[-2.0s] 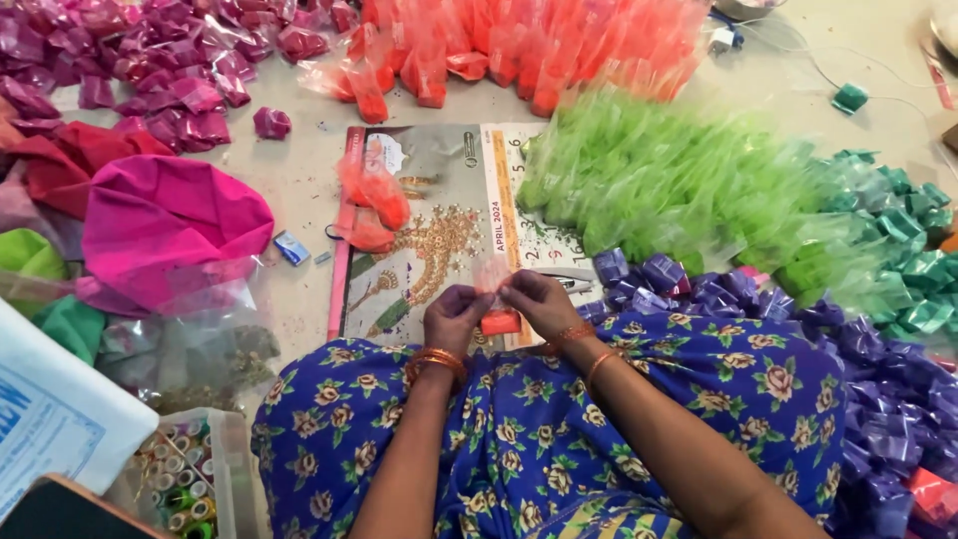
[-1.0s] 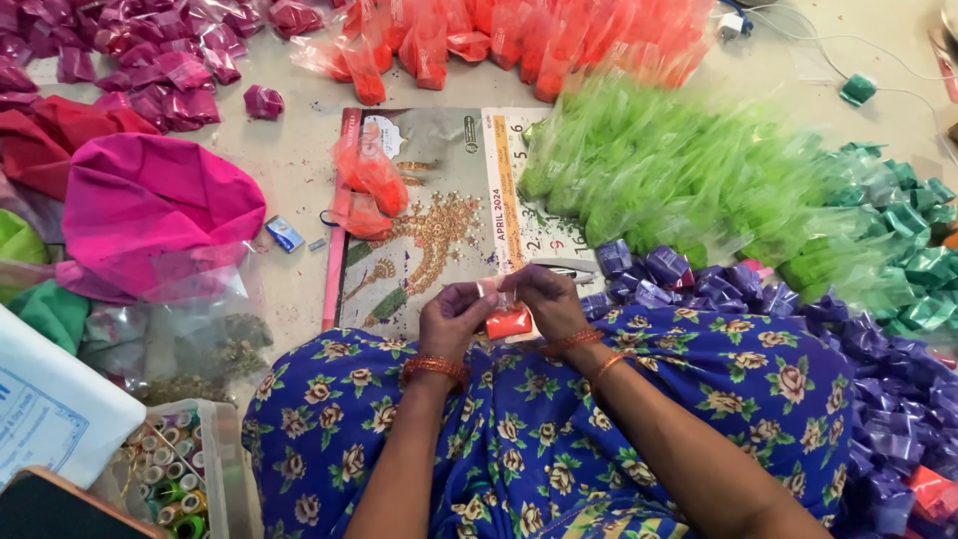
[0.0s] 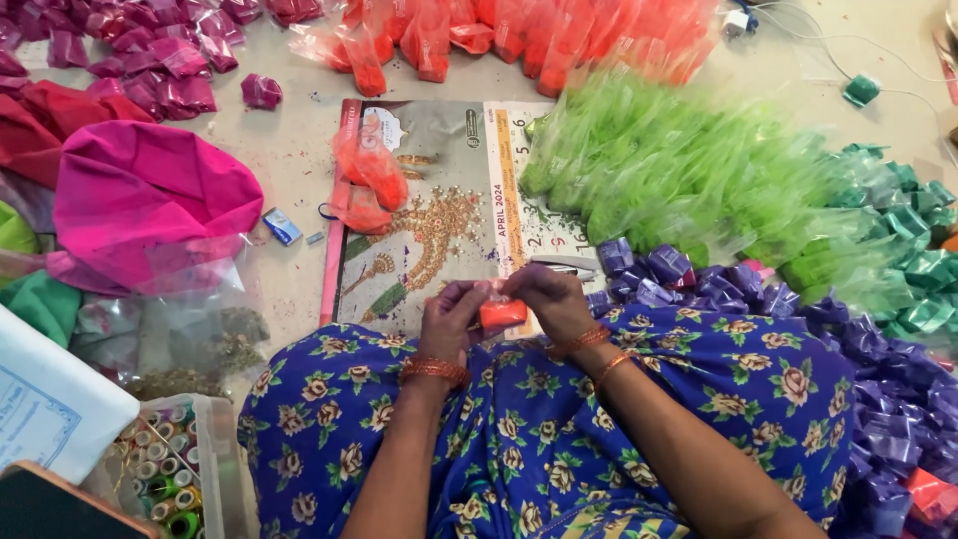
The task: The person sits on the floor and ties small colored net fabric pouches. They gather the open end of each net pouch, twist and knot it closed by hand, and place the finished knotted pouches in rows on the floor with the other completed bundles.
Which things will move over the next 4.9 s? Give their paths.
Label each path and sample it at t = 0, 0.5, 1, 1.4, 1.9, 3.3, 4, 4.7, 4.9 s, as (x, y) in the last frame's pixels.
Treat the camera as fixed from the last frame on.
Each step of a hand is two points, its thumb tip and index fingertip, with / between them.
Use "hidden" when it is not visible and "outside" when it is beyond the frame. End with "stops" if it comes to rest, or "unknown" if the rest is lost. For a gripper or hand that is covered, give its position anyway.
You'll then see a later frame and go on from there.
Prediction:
orange powder packet in clear plastic: (364, 214) (364, 214) (364, 214) (364, 214) (364, 214) (364, 214) (364, 214) (383, 219) (411, 254)
small metal stapler: (569, 265) (569, 265) (569, 265) (569, 265) (569, 265) (513, 295) (548, 276) (562, 273) (562, 273)
left hand: (476, 286)/(484, 284) (490, 297)/(490, 287) (485, 297)/(486, 288) (493, 303)/(489, 295) (485, 304)/(481, 297) (488, 304)/(490, 300) (483, 301)/(487, 293) (367, 221)/(371, 205) (406, 226)/(409, 220)
right hand: (515, 291)/(509, 290) (519, 294)/(509, 278) (515, 300)/(509, 293) (509, 306)/(505, 292) (498, 308)/(496, 303) (501, 316)/(496, 287) (512, 307)/(522, 257) (849, 344)/(876, 334) (835, 353)/(839, 330)

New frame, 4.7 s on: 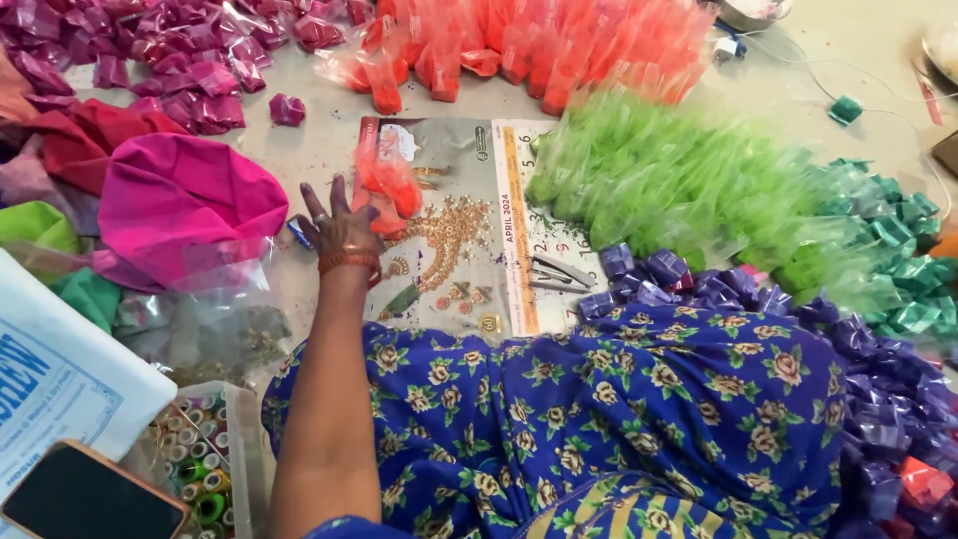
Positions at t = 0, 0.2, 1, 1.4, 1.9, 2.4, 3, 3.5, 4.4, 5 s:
orange powder packet in clear plastic: (386, 223) (412, 254) (506, 303) (496, 300) (471, 297) (497, 260) (475, 278) (501, 253) (466, 281) (481, 287)
left hand: (371, 224)/(375, 209) (408, 229)/(410, 223) (438, 272)/(426, 264) (454, 273)/(463, 284) (435, 274)/(465, 273) (412, 283)/(421, 284) (467, 273)/(470, 257) (419, 278)/(431, 275) (420, 277)/(450, 268) (400, 289)/(433, 280)
right hand: (828, 337)/(853, 327) (812, 342)/(816, 322) (510, 293)/(516, 277) (510, 303)/(508, 298) (503, 285)/(494, 284) (510, 267)/(513, 249) (503, 253)/(504, 261) (507, 234)/(514, 234) (492, 271)/(490, 267) (499, 274)/(495, 275)

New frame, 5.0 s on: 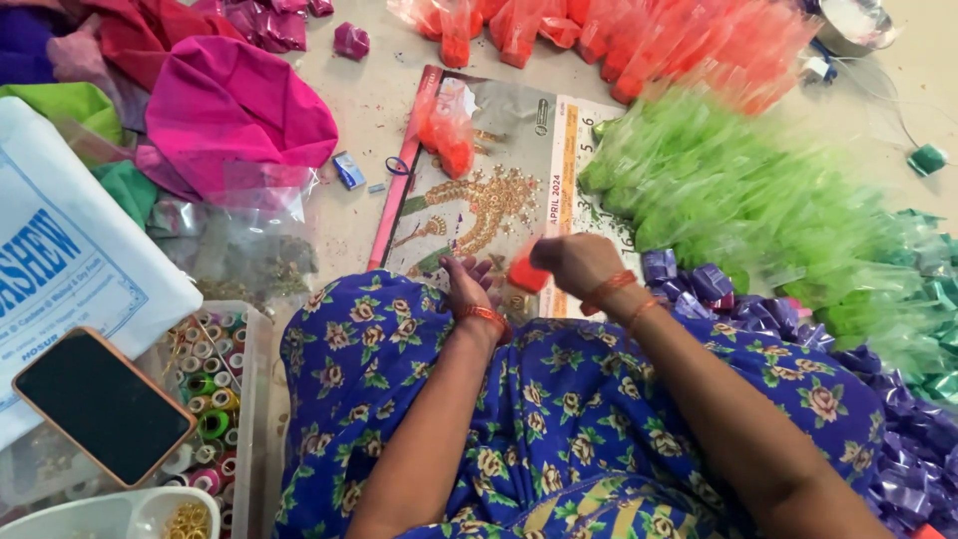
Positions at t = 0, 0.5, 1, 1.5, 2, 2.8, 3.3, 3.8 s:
orange powder packet in clear plastic: (528, 271) (528, 272) (548, 281) (547, 279) (546, 282) (553, 290) (557, 291) (573, 307)
left hand: (441, 256)/(472, 255) (450, 252)/(482, 252) (533, 259)/(542, 248) (547, 276)/(546, 249) (533, 266)/(542, 249) (546, 270)/(559, 255) (551, 273)/(559, 257) (563, 285)/(574, 274)
right hand: (548, 262)/(542, 262) (538, 274)/(541, 271) (584, 256)/(584, 243) (594, 240)/(584, 217) (597, 263)/(586, 245) (608, 296)/(591, 281) (610, 290)/(595, 276) (594, 270)/(597, 266)

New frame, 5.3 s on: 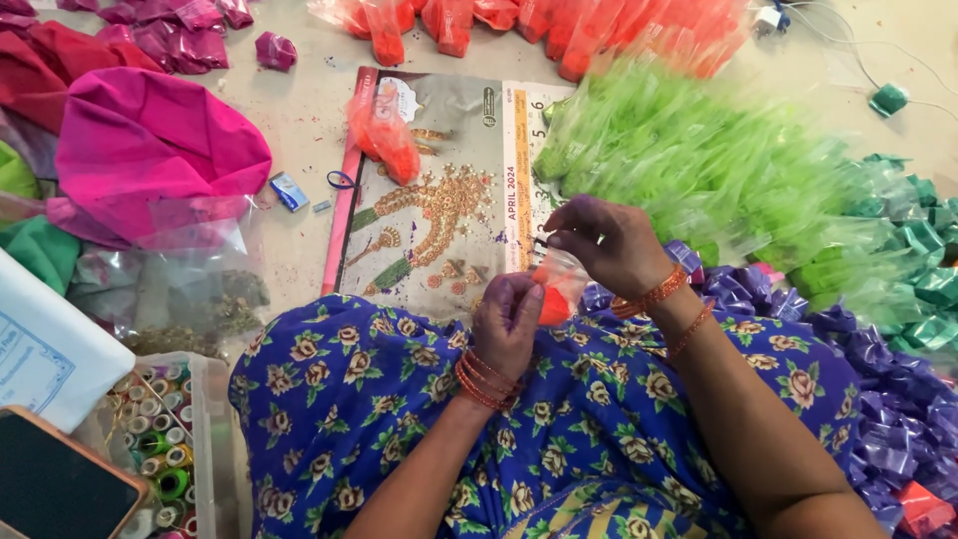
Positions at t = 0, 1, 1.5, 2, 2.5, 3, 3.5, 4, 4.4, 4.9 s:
orange powder packet in clear plastic: (554, 296) (536, 279) (519, 279) (509, 288) (509, 296) (497, 289) (524, 297) (512, 283) stops
left hand: (538, 289)/(536, 289) (523, 278)/(516, 272) (499, 269)/(496, 255) (497, 268)/(502, 257) (509, 278)/(508, 258) (497, 270)/(495, 257) (525, 292)/(527, 280) (507, 278)/(494, 273) stops
right hand: (554, 239)/(555, 227) (572, 221)/(564, 200) (540, 255)/(545, 236) (525, 263)/(525, 250) (528, 267)/(533, 248) (524, 262)/(523, 249) (536, 250)/(527, 254) (524, 276)/(520, 267) (528, 278)/(524, 265) (531, 283)/(525, 267)

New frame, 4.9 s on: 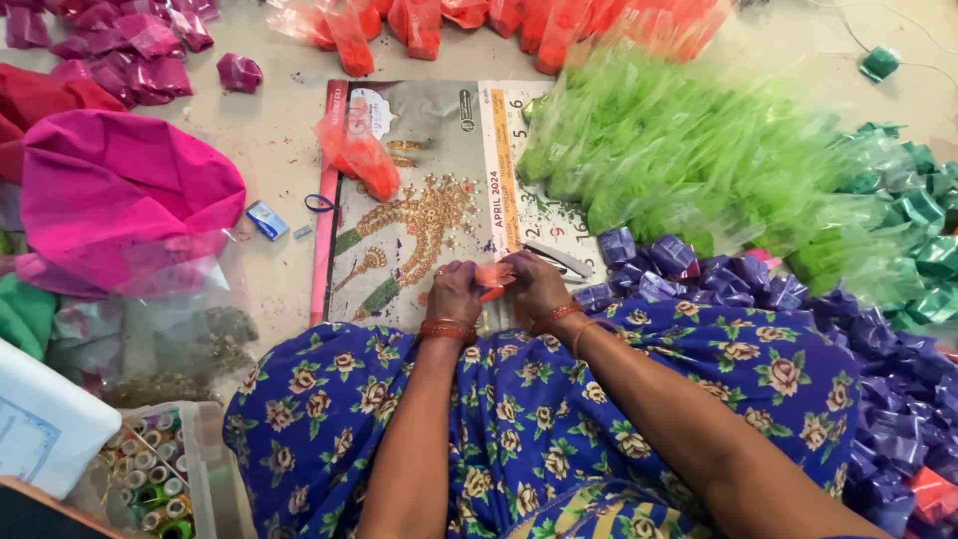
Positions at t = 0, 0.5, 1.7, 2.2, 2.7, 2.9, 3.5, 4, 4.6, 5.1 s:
small metal stapler: (558, 262) (558, 262) (558, 262) (558, 262) (558, 262) (558, 262) (558, 262) (558, 262) (558, 262) (534, 252)
left hand: (482, 285)/(475, 278) (488, 279)/(478, 272) (485, 271)/(488, 265) (474, 267)/(477, 264) (466, 268)/(468, 257) (475, 270)/(476, 264) (467, 275)/(478, 266) (486, 282)/(489, 274) (482, 289)/(482, 282) (482, 288)/(483, 284)
right hand: (509, 283)/(502, 268) (504, 281)/(502, 274) (509, 264)/(497, 260) (504, 270)/(499, 258) (507, 264)/(502, 263) (507, 264)/(502, 265) (513, 272)/(506, 267) (509, 280)/(501, 265) (497, 294)/(499, 286) (513, 269)/(525, 242)

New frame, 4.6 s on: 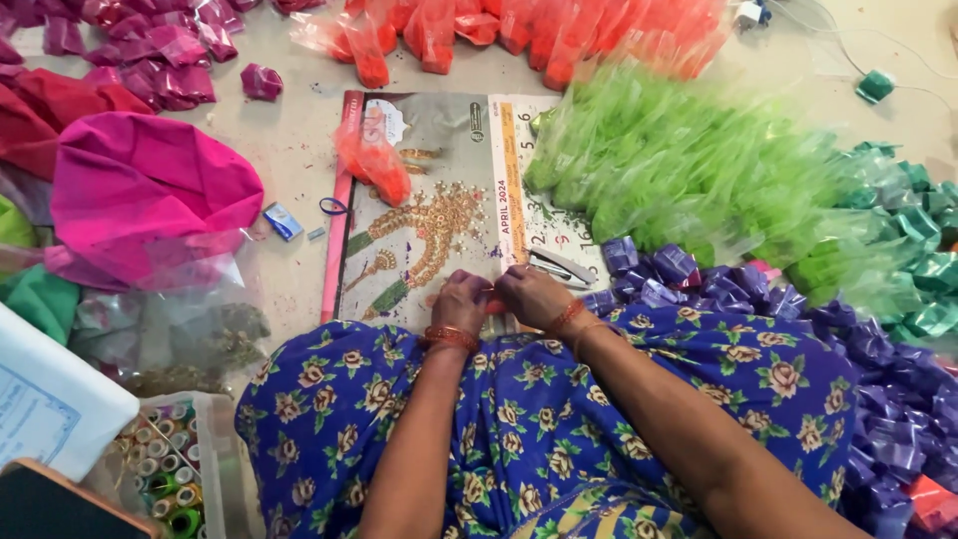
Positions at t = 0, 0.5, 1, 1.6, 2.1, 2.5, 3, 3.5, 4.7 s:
orange powder packet in clear plastic: (493, 304) (502, 303) (499, 309) (514, 293) hidden hidden hidden hidden hidden
orange powder packet in clear plastic: (385, 174) (385, 174) (385, 174) (385, 174) (385, 174) (385, 174) (434, 250) (480, 241) (494, 250)
small metal stapler: (561, 268) (542, 259) (516, 284) (582, 280) (587, 283) (587, 283) (587, 283) (587, 283) hidden
left hand: (489, 295)/(489, 288) (489, 294)/(490, 290) (492, 293)/(494, 293) (495, 291)/(499, 289) (472, 264)/(445, 244) (419, 264)/(421, 259) (399, 252)/(444, 234) (462, 242)/(469, 221) (435, 239)/(460, 241)
right hand: (504, 300)/(506, 292) (521, 276)/(532, 249) (507, 309)/(502, 279) (533, 313)/(537, 267) (790, 323)/(814, 306) (428, 187)/(428, 154) (472, 212)/(467, 219) (527, 245)/(517, 242) (515, 252)/(513, 251)

